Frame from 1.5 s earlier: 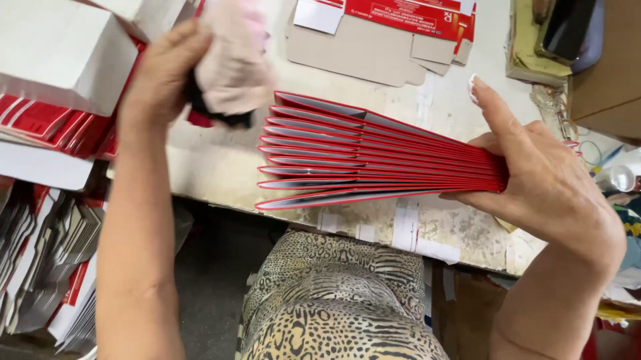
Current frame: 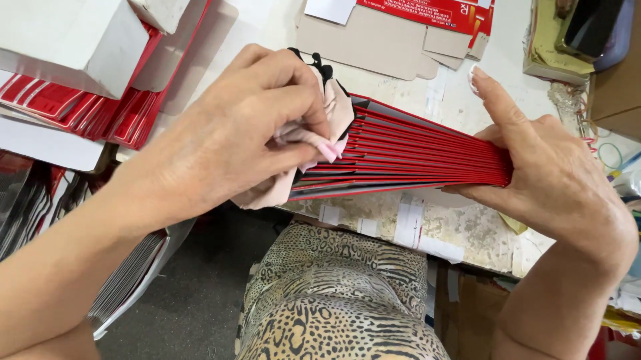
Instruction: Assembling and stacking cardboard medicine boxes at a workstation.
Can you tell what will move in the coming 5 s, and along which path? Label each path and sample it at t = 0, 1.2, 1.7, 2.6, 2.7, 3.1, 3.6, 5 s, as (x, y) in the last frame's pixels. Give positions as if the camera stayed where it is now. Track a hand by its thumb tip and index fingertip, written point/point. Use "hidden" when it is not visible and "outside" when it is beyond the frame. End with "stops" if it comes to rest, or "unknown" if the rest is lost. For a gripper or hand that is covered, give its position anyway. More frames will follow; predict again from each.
stack of flattened red medicine boxes: (411, 152) (411, 153) (410, 140) (412, 142) (412, 140) (403, 137) (404, 138) (410, 136)
pink, black and red cloth wad: (306, 130) (324, 111) (229, 83) (330, 88) (329, 79) (268, 75) (299, 100) (328, 102)
left hand: (318, 156)/(312, 129) (345, 143)/(334, 127) (259, 64)/(257, 72) (347, 137)/(346, 117) (348, 125)/(342, 112) (300, 83)/(290, 83) (296, 127)/(298, 103) (340, 138)/(338, 118)

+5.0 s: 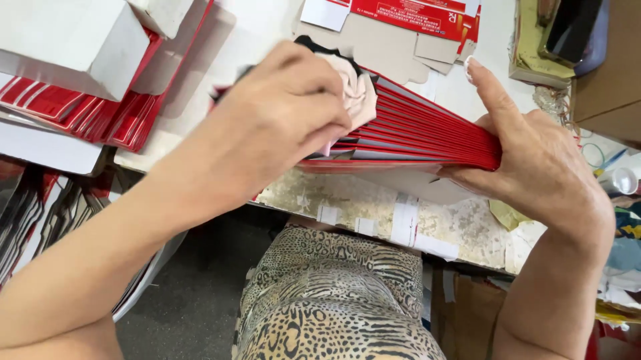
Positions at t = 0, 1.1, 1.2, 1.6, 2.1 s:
stack of flattened red medicine boxes: (406, 130) (413, 148) (370, 161) (249, 208) (251, 184)
pink, black and red cloth wad: (325, 92) (325, 86) (325, 85) (325, 85) (430, 76)
left hand: (337, 128)/(335, 108) (415, 195)/(399, 66) (388, 222)/(391, 99) (223, 220)/(236, 187) (241, 206)/(232, 155)
right hand: (445, 175)/(481, 60) (451, 179)/(518, 63) (422, 186)/(479, 75) (398, 57)/outside (453, 94)/(488, 34)

